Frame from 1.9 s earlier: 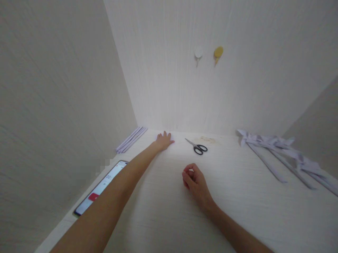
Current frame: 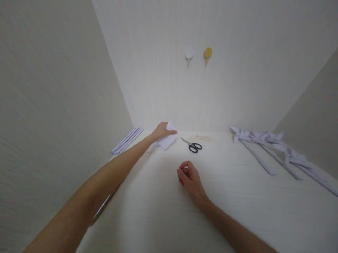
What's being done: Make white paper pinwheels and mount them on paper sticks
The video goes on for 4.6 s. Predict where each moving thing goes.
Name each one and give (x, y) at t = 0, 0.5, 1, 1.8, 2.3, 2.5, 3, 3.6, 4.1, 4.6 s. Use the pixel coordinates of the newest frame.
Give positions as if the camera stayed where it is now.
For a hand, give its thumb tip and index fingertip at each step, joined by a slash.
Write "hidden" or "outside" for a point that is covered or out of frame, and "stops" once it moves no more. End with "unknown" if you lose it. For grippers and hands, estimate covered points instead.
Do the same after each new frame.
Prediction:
white square paper sheet: (168, 138) (185, 177) (186, 196) (182, 208) (191, 192) (191, 192) (188, 190) (190, 182) (190, 186) (185, 204)
left hand: (177, 133)/(171, 132) (187, 165)/(185, 164) (174, 176)/(171, 188) (176, 187)/(173, 172) (180, 202)/(181, 199) (178, 193)/(177, 197) (173, 186)/(175, 184) (176, 192)/(178, 181) (176, 192)/(179, 186) (174, 180)/(171, 186)
right hand: (178, 169)/(181, 170) (189, 181)/(189, 190) (199, 197)/(208, 213) (198, 221)/(192, 221) (203, 198)/(206, 206) (204, 196)/(206, 195) (202, 196)/(202, 188) (205, 195)/(204, 181) (206, 195)/(204, 188) (196, 211)/(205, 224)

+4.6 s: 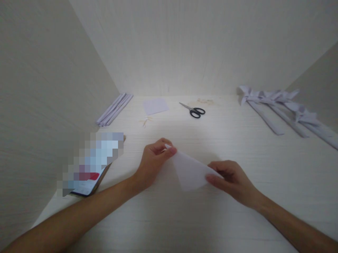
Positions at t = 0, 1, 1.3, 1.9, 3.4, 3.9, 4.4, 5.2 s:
white square paper sheet: (191, 171) (200, 205) (200, 205) (198, 208) (196, 206) (197, 207) (196, 205) (198, 155)
left hand: (177, 148)/(174, 154) (195, 174)/(196, 166) (192, 170)/(196, 170) (192, 167)/(197, 174) (188, 161)/(194, 176) (193, 168)/(200, 173) (191, 164)/(195, 171) (174, 148)/(177, 149)
right hand: (205, 176)/(214, 186) (194, 192)/(197, 197) (192, 189)/(195, 194) (190, 192)/(198, 199) (189, 195)/(202, 203) (189, 193)/(199, 201) (189, 192)/(198, 199) (210, 155)/(214, 161)

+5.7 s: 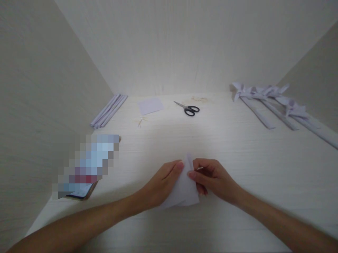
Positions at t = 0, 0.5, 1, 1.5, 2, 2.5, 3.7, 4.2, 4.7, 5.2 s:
white square paper sheet: (184, 188) (188, 192) (190, 198) (191, 199) (191, 199) (191, 199) (197, 158) (193, 152) (171, 152) (182, 149)
left hand: (184, 162)/(189, 177) (189, 169)/(186, 179) (193, 177)/(186, 181) (193, 180)/(187, 181) (194, 180)/(186, 181) (194, 180)/(186, 180) (176, 161)/(172, 173) (169, 152)/(171, 155) (152, 135)/(161, 136) (160, 139)/(167, 137)
right hand: (189, 173)/(197, 179) (190, 168)/(193, 168) (193, 166)/(194, 167) (194, 165)/(195, 169) (196, 165)/(197, 172) (196, 163)/(198, 172) (206, 132)/(205, 139) (208, 133)/(205, 136) (193, 147)/(192, 148) (200, 136)/(194, 137)

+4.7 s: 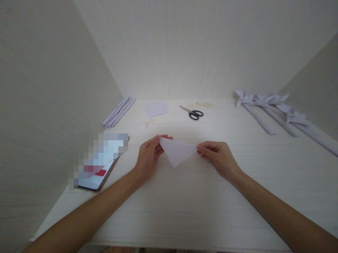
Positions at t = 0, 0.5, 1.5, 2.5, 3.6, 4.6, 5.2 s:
white square paper sheet: (177, 151) (187, 149) (187, 147) (186, 153) (194, 170) (196, 159) (201, 159)
left hand: (161, 135)/(168, 137) (168, 138)/(174, 137) (169, 132)/(178, 135) (169, 136)/(176, 140) (191, 157)/(188, 166) (183, 147)/(181, 158) (192, 156)/(187, 167)
right hand: (197, 147)/(196, 149) (204, 137)/(199, 139) (210, 135)/(198, 139) (206, 137)/(200, 144) (201, 144)/(201, 157) (208, 138)/(208, 152) (194, 151)/(196, 154)

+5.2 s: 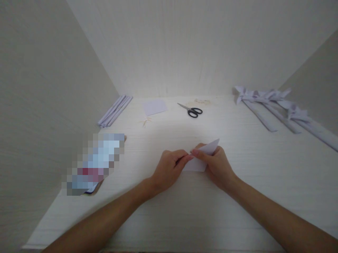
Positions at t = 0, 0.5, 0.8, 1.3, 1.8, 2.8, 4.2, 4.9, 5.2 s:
white square paper sheet: (200, 159) (189, 156) (195, 163) (189, 185) (207, 152) (203, 148) (187, 142) (184, 145) (185, 146)
left hand: (191, 156)/(186, 167) (182, 154)/(176, 166) (186, 157)/(180, 170) (194, 158)/(187, 170) (186, 154)/(181, 167) (187, 152)/(181, 164) (188, 156)/(184, 136) (174, 140)/(179, 146) (177, 142)/(180, 149)
right hand: (192, 151)/(195, 154) (223, 126)/(226, 130) (204, 138)/(207, 151) (191, 149)/(200, 162) (217, 128)/(222, 140) (192, 147)/(195, 147) (194, 147)/(200, 154) (190, 152)/(198, 161) (190, 153)/(192, 158)

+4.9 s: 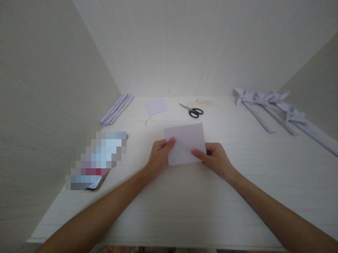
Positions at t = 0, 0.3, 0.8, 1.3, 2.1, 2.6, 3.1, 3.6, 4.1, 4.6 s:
white square paper sheet: (185, 144) (186, 145) (197, 148) (194, 153) (190, 161) (188, 154) (187, 162) (181, 150) (198, 170) (199, 179)
left hand: (177, 139)/(181, 145) (179, 141)/(182, 148) (180, 142)/(186, 136) (193, 167)/(195, 154) (183, 164)/(189, 150) (187, 174)/(191, 173) (184, 155)/(184, 157) (174, 144)/(172, 146) (193, 171)/(189, 153) (197, 163)/(193, 171)
right hand: (192, 151)/(199, 160) (191, 152)/(193, 156) (198, 143)/(197, 143) (192, 149)/(192, 150) (191, 152)/(189, 150) (193, 151)/(189, 146) (188, 163)/(184, 165) (191, 151)/(192, 144) (194, 148)/(196, 147) (190, 154)/(193, 155)

